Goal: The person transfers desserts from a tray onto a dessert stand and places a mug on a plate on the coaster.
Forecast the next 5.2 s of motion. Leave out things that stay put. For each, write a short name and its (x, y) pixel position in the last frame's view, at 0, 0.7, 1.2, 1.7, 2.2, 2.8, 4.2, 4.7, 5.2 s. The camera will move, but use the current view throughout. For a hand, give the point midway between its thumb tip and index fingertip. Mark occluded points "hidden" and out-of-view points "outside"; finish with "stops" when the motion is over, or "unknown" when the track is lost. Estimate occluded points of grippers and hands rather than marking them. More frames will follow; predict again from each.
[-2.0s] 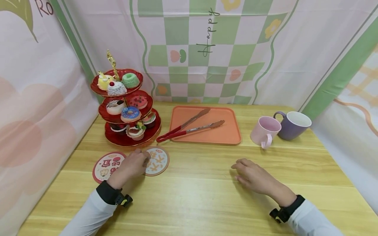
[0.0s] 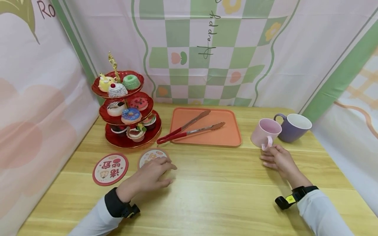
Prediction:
pink mug: (266, 134) (266, 134) (266, 133) (267, 132) (268, 128) (248, 133) (205, 150) (199, 152) (197, 150)
left hand: (181, 176) (181, 177) (180, 177) (180, 176) (180, 176) (183, 173) (199, 151) (203, 149) (202, 148)
right hand: (274, 147) (275, 144) (275, 144) (279, 144) (282, 141) (265, 148) (228, 164) (221, 166) (220, 164)

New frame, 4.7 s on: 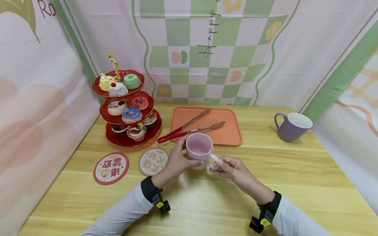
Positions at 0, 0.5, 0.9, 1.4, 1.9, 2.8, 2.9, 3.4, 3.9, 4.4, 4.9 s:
pink mug: (200, 151) (197, 149) (194, 147) (185, 146) (178, 147) (148, 151) (145, 151) (128, 151) (112, 155) (106, 159) (105, 159)
left hand: (203, 148) (203, 148) (198, 146) (189, 143) (183, 144) (151, 147) (147, 148) (128, 148) (114, 153) (107, 155) (106, 158)
right hand: (221, 165) (220, 164) (219, 158) (218, 170) (224, 179) (228, 177) stops

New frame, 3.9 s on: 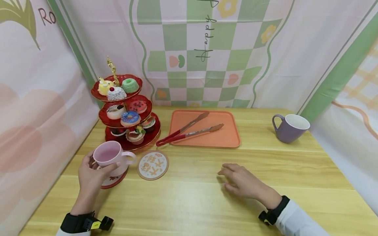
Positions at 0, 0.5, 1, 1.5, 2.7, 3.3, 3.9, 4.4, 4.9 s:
pink mug: (110, 158) (104, 161) stops
left hand: (113, 156) (106, 158) (105, 161) (104, 162) (120, 150) (150, 153) (160, 161) (166, 166) (170, 173)

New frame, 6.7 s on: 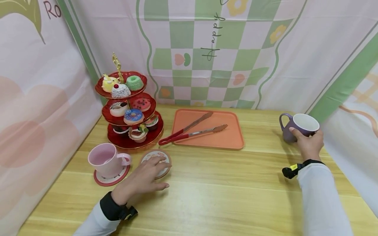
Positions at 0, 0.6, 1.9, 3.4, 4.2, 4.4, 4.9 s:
purple mug with white inside: (300, 128) (290, 129) (258, 138) (227, 149) (214, 155) (211, 157) (204, 159)
left hand: (176, 177) (176, 177) (176, 177) (178, 174) (185, 167) (189, 164) (191, 163)
right hand: (310, 127) (300, 128) (269, 138) (236, 149) (223, 155) (220, 157) (213, 159)

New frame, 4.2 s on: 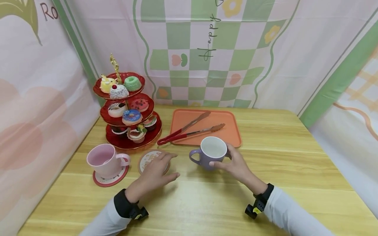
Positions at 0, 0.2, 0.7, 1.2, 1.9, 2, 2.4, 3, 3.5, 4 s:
purple mug with white inside: (212, 153) (209, 155) (203, 158) (200, 158) (199, 157) (199, 157) (187, 155) (170, 151) (157, 152) hidden
left hand: (184, 166) (188, 162) (190, 161) (190, 165) (188, 165) (187, 165) (177, 162) (160, 160) (147, 161) unknown
right hand: (221, 153) (218, 155) (212, 158) (209, 159) (209, 158) (209, 157) (221, 161) (230, 167) (230, 166) unknown

